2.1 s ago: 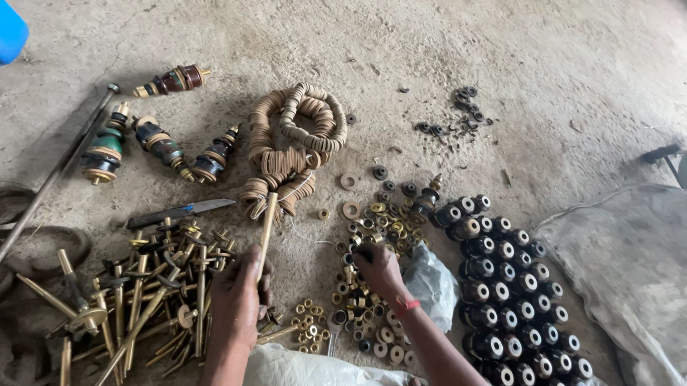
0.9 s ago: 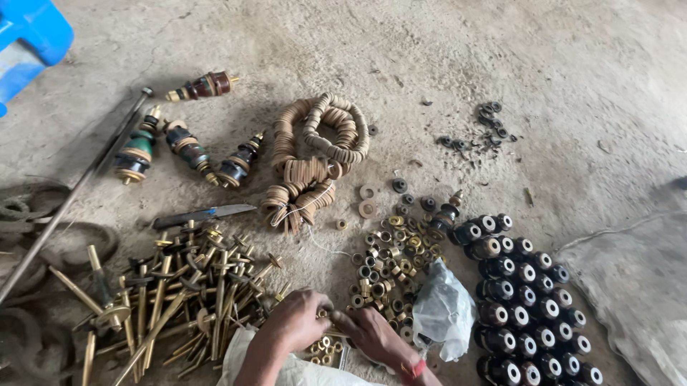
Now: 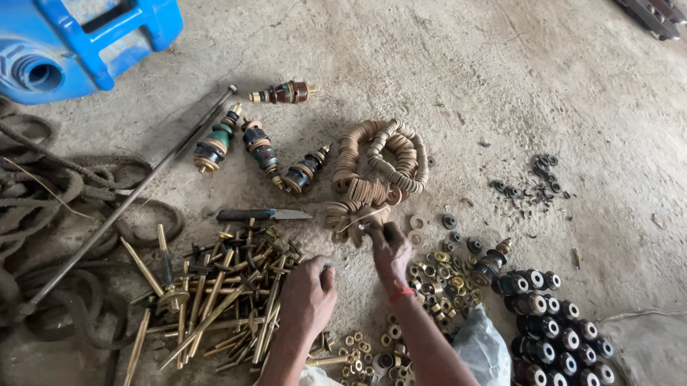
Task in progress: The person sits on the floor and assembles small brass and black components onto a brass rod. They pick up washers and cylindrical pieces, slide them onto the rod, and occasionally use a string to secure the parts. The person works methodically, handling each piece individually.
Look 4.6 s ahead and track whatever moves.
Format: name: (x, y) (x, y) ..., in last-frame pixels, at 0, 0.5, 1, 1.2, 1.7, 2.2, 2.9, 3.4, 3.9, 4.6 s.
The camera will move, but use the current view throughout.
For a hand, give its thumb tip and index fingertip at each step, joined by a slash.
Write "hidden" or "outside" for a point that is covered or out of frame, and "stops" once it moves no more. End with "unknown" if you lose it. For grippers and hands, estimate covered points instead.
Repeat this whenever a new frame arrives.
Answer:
brass rod with flange: (375, 374) outside stops
bunch of tan cork washers: (356, 219) (387, 273) (361, 277) (365, 275) (360, 274) (353, 280) (347, 270) (345, 278) (403, 271) (406, 294)
white plastic string: (360, 220) (348, 309) (352, 286) (365, 284) (359, 280) (356, 291) (336, 207) (331, 220) (273, 211) (578, 286)
left hand: (328, 269)/(332, 266) (357, 260)/(354, 237) (346, 292)/(338, 267) (345, 285)/(337, 268) (342, 276)/(338, 277) (338, 269)/(335, 268) (279, 242)/(286, 244) (274, 236)/(284, 233) (277, 233)/(284, 233) (335, 245)/(333, 236)
right hand: (374, 224)/(376, 237) (415, 255)/(411, 254) (372, 292)/(372, 274) (388, 281)/(392, 268) (357, 288)/(357, 282) (363, 276)/(359, 259) (408, 247)/(405, 244) (443, 236)/(436, 232) (590, 207)/(577, 205) (652, 129)/(639, 130)

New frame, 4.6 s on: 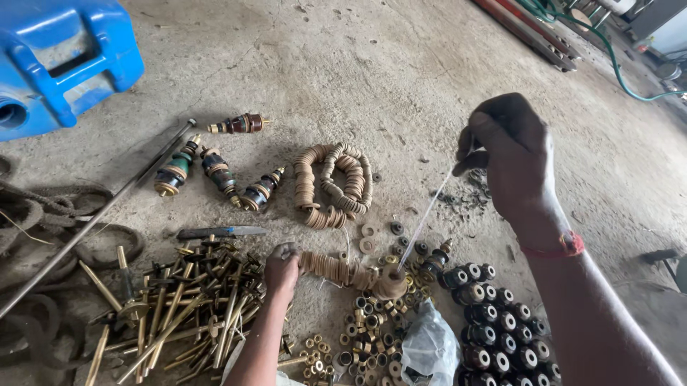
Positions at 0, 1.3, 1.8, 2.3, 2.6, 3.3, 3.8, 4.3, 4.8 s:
brass rod with flange: (354, 383) (354, 383) (354, 383) (354, 383) (354, 383) (361, 343) (221, 226) (302, 239) (338, 275)
bunch of tan cork washers: (349, 273) (310, 257) (303, 256) (325, 259) stops
white plastic string: (425, 218) (355, 179) (357, 138) (389, 140) (427, 95) stops
left hand: (297, 252)/(295, 244) (363, 254)/(358, 234) (363, 255)/(359, 229) (288, 303)/(284, 302) (266, 267)/(267, 267) (363, 340)/(351, 363) (217, 234)/(244, 249) (288, 247)/(299, 269) (322, 274)/(325, 302)
right hand: (477, 117)/(472, 119) (384, 98)/(383, 106) (433, 54)/(418, 65) (505, 131)/(539, 122) (404, 305)/(403, 301) (374, 352)/(373, 341) (359, 275)/(365, 264) (366, 267)/(372, 261) (363, 267)/(365, 247)

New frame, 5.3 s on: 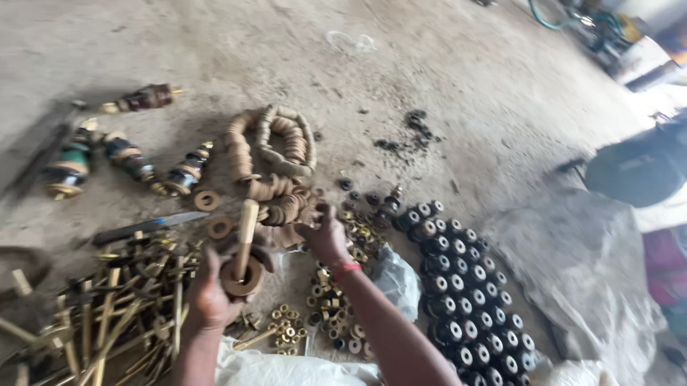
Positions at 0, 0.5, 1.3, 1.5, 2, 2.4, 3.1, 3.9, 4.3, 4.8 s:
brass rod with flange: (245, 241) (260, 220) (327, 260) (327, 267) (231, 233) (254, 219) (297, 238) (312, 270) (309, 245) (297, 236)
tan cork washer: (243, 277) (262, 264) hidden hidden hidden hidden hidden hidden hidden hidden
dark brown ceramic cylinder: hidden hidden (383, 245) (369, 256) (244, 280) (256, 269) (279, 278) (288, 294) (284, 306) (271, 276)
tan cork washer: hidden hidden hidden hidden hidden hidden (319, 202) (301, 281) (286, 294) hidden
dark brown ceramic cap piece: hidden hidden (406, 243) (392, 252) (338, 222) (320, 234) (353, 214) (352, 228) (291, 283) (282, 262)
left hand: (209, 246)/(266, 242) (254, 242)/(272, 243) (307, 276)/(309, 295) (308, 279)/(313, 293) (219, 254)/(256, 246) (245, 246)/(261, 246) (276, 250)/(290, 275) (288, 262)/(309, 268) (259, 251)/(305, 262) (299, 282)/(292, 252)
right hand: (297, 220)/(319, 193) (423, 272)/(427, 256) (390, 264)/(385, 224) (361, 282)/(352, 223) (334, 202)/(327, 209) (306, 239)/(309, 233) (331, 225)/(330, 197) (315, 225)/(325, 170) (295, 268)/(280, 239) (297, 250)/(291, 240)

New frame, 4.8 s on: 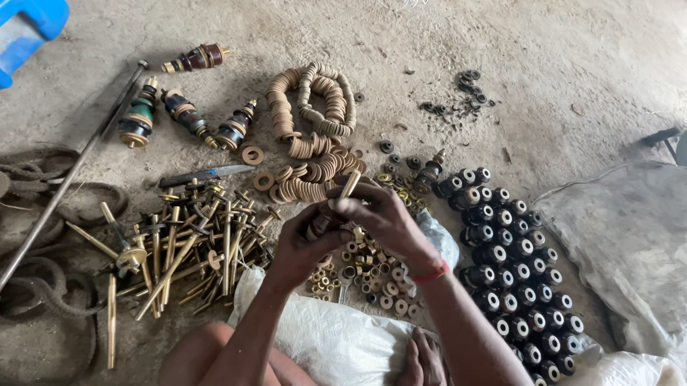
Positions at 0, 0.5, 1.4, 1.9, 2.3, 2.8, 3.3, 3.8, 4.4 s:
brass rod with flange: (347, 191) (339, 182) (380, 239) (384, 245) (343, 196) (342, 191) (361, 204) (378, 226) (379, 217)
dark brown ceramic cylinder: (320, 226) (318, 225) hidden hidden (325, 252) (322, 250) hidden hidden hidden
dark brown ceramic cap piece: (331, 214) (323, 205) (345, 247) (350, 254) (333, 229) (330, 225) (338, 223) (345, 242) (353, 237)
small tan washer: hidden hidden (403, 227) (372, 248) (340, 205) (337, 203) (354, 211) (366, 234) (366, 225)
brass cap washer: hidden hidden hidden hidden hidden hidden (406, 209) (396, 216) (371, 222)
left hand: (345, 234)/(341, 207) (334, 213)/(339, 205) (368, 262)/(363, 253) (377, 268)/(371, 254) (330, 213)/(340, 216) (326, 208)/(338, 215) (342, 217)/(348, 220) (356, 239)/(359, 237) (355, 237)/(361, 237)
right hand: (346, 204)/(341, 195) (399, 293)/(399, 288) (409, 240)/(402, 213) (387, 255)/(378, 236) (381, 277)/(379, 266) (409, 218)/(411, 210) (407, 205)/(409, 199) (402, 214)/(396, 204) (373, 278)/(376, 277)

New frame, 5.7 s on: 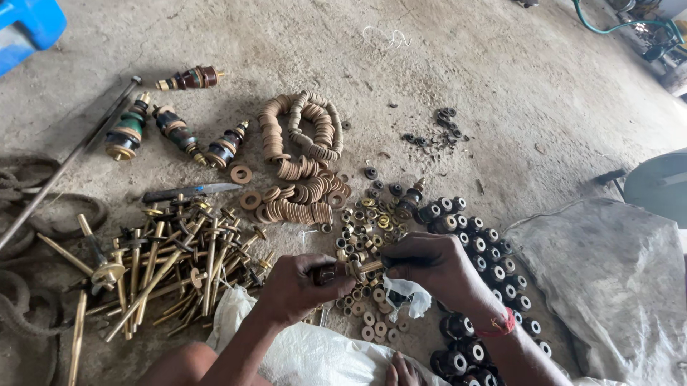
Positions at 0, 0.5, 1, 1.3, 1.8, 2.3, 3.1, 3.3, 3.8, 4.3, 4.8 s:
brass rod with flange: (367, 268) (363, 256) (328, 212) (346, 222) (325, 205) (329, 206) (338, 228) (339, 230) (343, 227) (349, 233) (352, 235)
dark brown ceramic cap piece: (325, 274) (324, 267) (306, 243) (321, 250) (306, 247) (308, 245) (313, 253) (315, 253) (311, 251) stops
brass cap washer: (355, 270) (350, 261) (320, 227) (335, 236) (318, 221) (321, 222) hidden hidden hidden hidden hidden
black sealing washer: (385, 264) (358, 259) (323, 221) (339, 232) (320, 216) (324, 216) (332, 235) (334, 236) (336, 235) (340, 240) (342, 242)
small brass washer: hidden hidden hidden (363, 204) (323, 210) (327, 212) hidden hidden hidden hidden hidden
brass hex nut: hidden hidden hidden hidden hidden hidden (345, 218) (347, 223) (350, 221) (356, 229) (360, 231)
left hand: (350, 289)/(345, 276) (345, 272)/(337, 264) (314, 233)/(319, 235) (326, 240)/(329, 241) (305, 227)/(314, 238) (306, 225)/(316, 240) (320, 245)/(323, 253) (322, 247)/(325, 247) (323, 248)/(326, 245) (327, 254)/(326, 251) (330, 258)/(329, 255)
right hand: (393, 276)/(385, 255) (365, 261)/(360, 244) (333, 290)/(330, 273) (376, 208)/(373, 206) (341, 239)/(330, 234) (329, 268)/(327, 268) (354, 220)/(355, 214) (350, 222)/(353, 215) (359, 218)/(356, 215) (377, 213)/(370, 210) (379, 227)/(372, 214)

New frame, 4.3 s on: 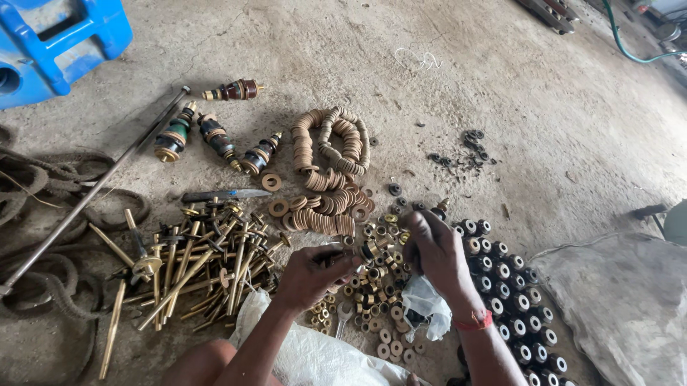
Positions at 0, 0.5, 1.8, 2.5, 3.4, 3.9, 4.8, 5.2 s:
brass rod with flange: (378, 244) (381, 246) (221, 112) (260, 141) stops
dark brown ceramic cylinder: hidden hidden (231, 111) (252, 148) stops
dark brown ceramic cap piece: (338, 261) (338, 261) (221, 112) (263, 136) stops
brass hex nut: (384, 241) (388, 243) hidden (273, 127) stops
brass rod with flange: hidden hidden hidden (291, 271) (294, 242) (319, 202) (356, 241) (318, 218)
tan cork washer: hidden hidden hidden hidden hidden hidden (380, 221) (311, 261)
left hand: (354, 263)/(353, 260) (357, 267)/(355, 265) (220, 131)/(212, 120) (298, 244)/(296, 271) (314, 249)/(313, 246) (302, 222)/(315, 249) (334, 246)/(339, 271) (295, 238)/(328, 225)
right hand: (407, 227)/(399, 224) (407, 241)/(400, 228) (377, 289)/(372, 287) (312, 264)/(320, 261) (370, 306)/(370, 306) (359, 205)/(366, 203) (404, 235)/(399, 225) (346, 263)/(346, 256)

